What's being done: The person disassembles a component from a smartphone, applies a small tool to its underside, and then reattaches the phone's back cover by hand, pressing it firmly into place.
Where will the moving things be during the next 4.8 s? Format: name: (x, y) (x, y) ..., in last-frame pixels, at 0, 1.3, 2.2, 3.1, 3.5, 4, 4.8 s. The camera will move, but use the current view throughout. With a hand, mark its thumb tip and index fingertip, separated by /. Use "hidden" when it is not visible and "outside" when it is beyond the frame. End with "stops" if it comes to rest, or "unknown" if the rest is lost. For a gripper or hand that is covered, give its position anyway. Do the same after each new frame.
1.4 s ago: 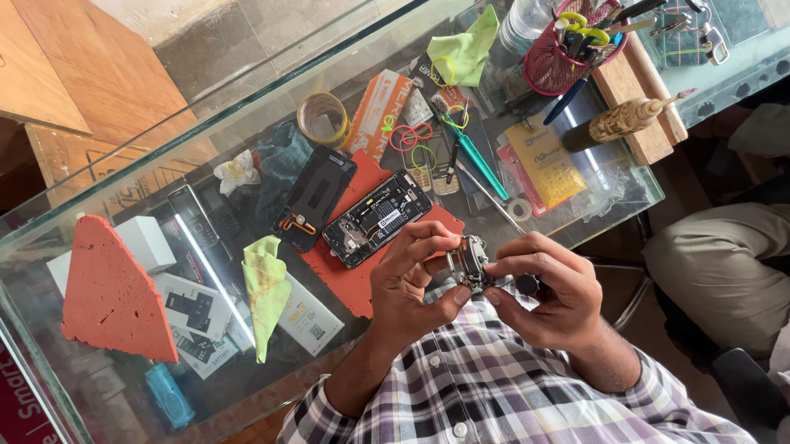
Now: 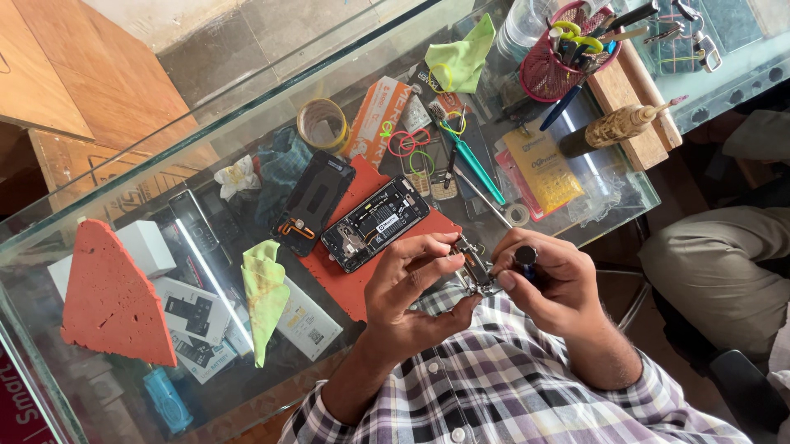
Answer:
round metal speaker magnet: (475, 265) hidden (562, 171) stops
small blue screwdriver: (525, 261) (641, 221) (443, 285) (439, 307) (403, 345) (395, 338) (424, 193)
left hand: (480, 298)/(462, 260) (563, 180)/(586, 149) (411, 309)/(407, 300) (384, 322)/(371, 320) (385, 321)/(376, 317) (384, 318)/(372, 306) (395, 225)/(407, 204)
right hand: (499, 273)/(500, 273) (608, 225)/(603, 221) (426, 296)/(436, 299) (441, 299)/(416, 300) (400, 342)/(395, 352) (407, 337)/(387, 348) (435, 199)/(442, 181)

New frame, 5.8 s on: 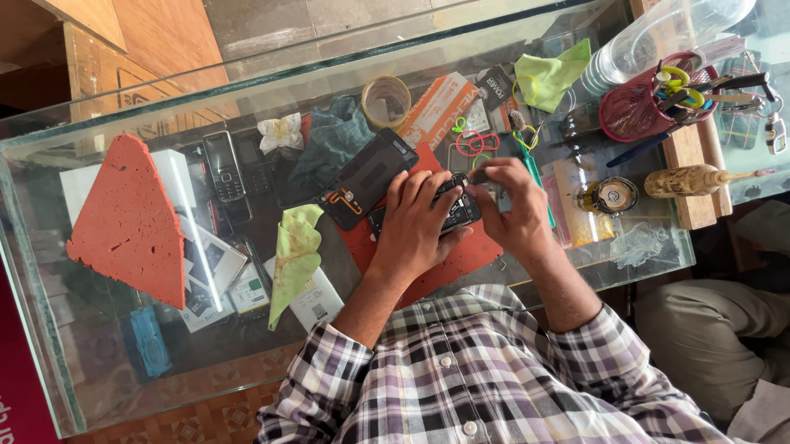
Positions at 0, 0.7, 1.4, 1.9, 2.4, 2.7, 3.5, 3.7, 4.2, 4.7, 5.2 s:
round metal speaker magnet: (614, 195) (614, 195) (614, 195) (614, 195) (614, 195) (614, 195) (543, 280) (549, 282) (543, 279) (540, 277) (531, 264)
small blue screwdriver: (481, 180) (480, 177) (478, 180) (481, 183) (623, 190) (616, 202) (570, 255) (572, 257) (571, 258) (570, 258) (576, 268)
left hand: (469, 233)/(456, 188) (466, 226)/(457, 187) (465, 225)/(457, 186) (467, 224)/(456, 187) (463, 226)/(453, 190) (457, 231)/(451, 195) (529, 291)/(531, 265) (526, 291)/(531, 271) (519, 286)/(525, 268) (517, 283)/(523, 267) (510, 277)/(508, 263)
right hand: (477, 189)/(497, 174) (472, 194)/(501, 171) (475, 197)/(500, 177) (478, 185)/(493, 171) (600, 195)/(619, 173) (612, 203)/(620, 194) (580, 278)/(536, 260) (578, 280)/(539, 259) (570, 280)/(545, 261) (571, 279)/(539, 260) (573, 272)/(542, 264)

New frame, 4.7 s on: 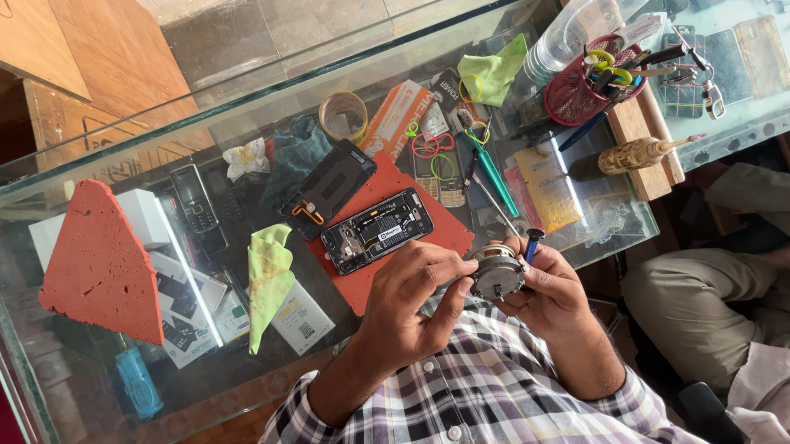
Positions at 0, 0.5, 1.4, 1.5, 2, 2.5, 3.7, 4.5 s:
round metal speaker magnet: (496, 273) (489, 260) (496, 266) (496, 266) (493, 266) (491, 257) (489, 252) (492, 249)
small blue screwdriver: (531, 249) (533, 259) (543, 261) stops
left hand: (468, 282)/(470, 266) (459, 277)/(453, 264) (459, 278)/(456, 267) (459, 277)/(454, 267) (458, 276)/(451, 268) (465, 274)/(459, 261) (480, 278)/(472, 262) (470, 277)/(467, 261)
right hand: (532, 270)/(502, 254) (529, 263)/(501, 258) (535, 275)/(512, 269) (534, 277)/(512, 272) (529, 277)/(518, 272) (527, 273)/(515, 263) (526, 265)/(515, 271) (515, 272)/(517, 264)

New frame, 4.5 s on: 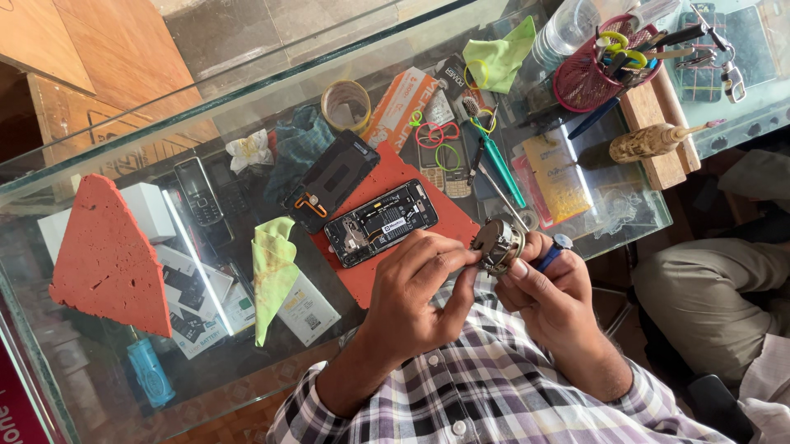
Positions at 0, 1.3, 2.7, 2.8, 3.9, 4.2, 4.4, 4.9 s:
round metal speaker magnet: (497, 244) (498, 254) (512, 277) (514, 276) (521, 282) (521, 271) (514, 264) (502, 272)
small blue screwdriver: (549, 257) (536, 291) (563, 267) (562, 264) (567, 256) (550, 246) (545, 249) (606, 268)
left hand: (475, 273)/(471, 257) (495, 283)/(481, 256) (515, 270)/(510, 255) (515, 267)/(510, 254) (544, 351)/(548, 256) (532, 322)/(534, 242) (520, 312)/(517, 230) (506, 314)/(507, 254)
right hand: (521, 267)/(523, 259) (498, 288)/(513, 288) (542, 285)/(536, 281) (543, 285)/(539, 280) (557, 272)/(536, 269) (555, 265)/(528, 255) (554, 263)/(519, 260) (570, 276)/(562, 255)

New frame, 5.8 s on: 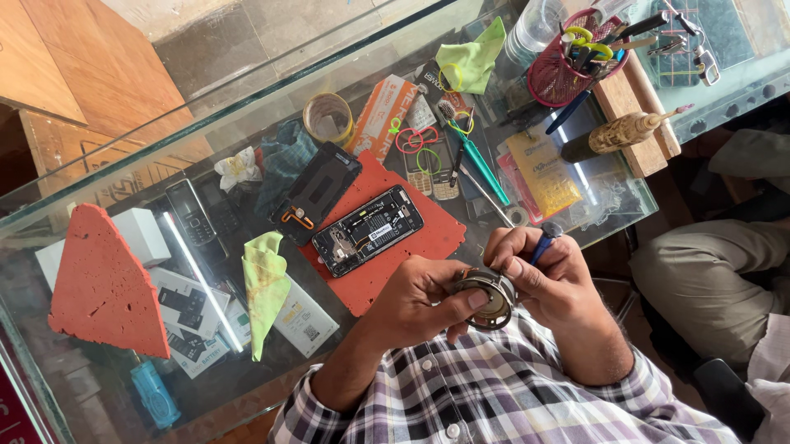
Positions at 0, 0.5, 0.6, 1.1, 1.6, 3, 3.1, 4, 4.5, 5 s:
round metal speaker magnet: (486, 297) (489, 280) (488, 279) (487, 276) (478, 267) (480, 256) (483, 255) (483, 260) (484, 261) (530, 231)
small blue screwdriver: (541, 247) (546, 239) (544, 238) (540, 240) (519, 250) (525, 248) (530, 249) (524, 250) (530, 253) (573, 218)
left hand: (479, 296)/(486, 300) (460, 272)/(481, 296) (454, 262)/(481, 298) (475, 270)/(469, 293) (475, 265)/(464, 282) (465, 251)/(474, 248) (467, 245)/(477, 238) (478, 274)/(470, 266) (448, 285)/(452, 292) (469, 277)/(462, 277)
right hand: (513, 264)/(501, 266) (516, 249)/(505, 246) (515, 248)/(502, 247) (508, 248)/(500, 241) (482, 275)/(474, 236) (496, 262)/(489, 227) (499, 258)/(497, 225) (490, 248)/(490, 226) (496, 247)/(492, 230) (553, 223)/(536, 208)

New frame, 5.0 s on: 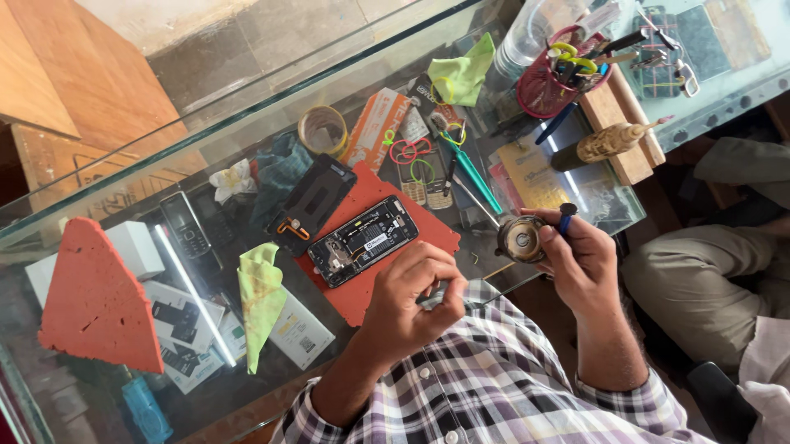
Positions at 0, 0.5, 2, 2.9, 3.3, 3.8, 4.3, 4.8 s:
round metal speaker magnet: (522, 238) (518, 256) (526, 272) (538, 266) (535, 260) (534, 252) stops
small blue screwdriver: (564, 224) (560, 241) (560, 258) (564, 253) (572, 253) (577, 248) (576, 245) (586, 249)
left hand: (461, 284)/(454, 284) (510, 292)/(492, 231) (543, 307)/(519, 241) (531, 286)/(532, 244) (537, 287)/(531, 240) (526, 269)/(529, 234) (513, 249)/(526, 228) (515, 253)/(509, 226)
right hand: (544, 230)/(528, 216) (538, 242)/(521, 229) (568, 270)/(535, 266) (574, 275)/(538, 268) (570, 272)/(541, 271) (564, 260)/(552, 272) (561, 255)/(539, 263) (565, 257)/(548, 267)

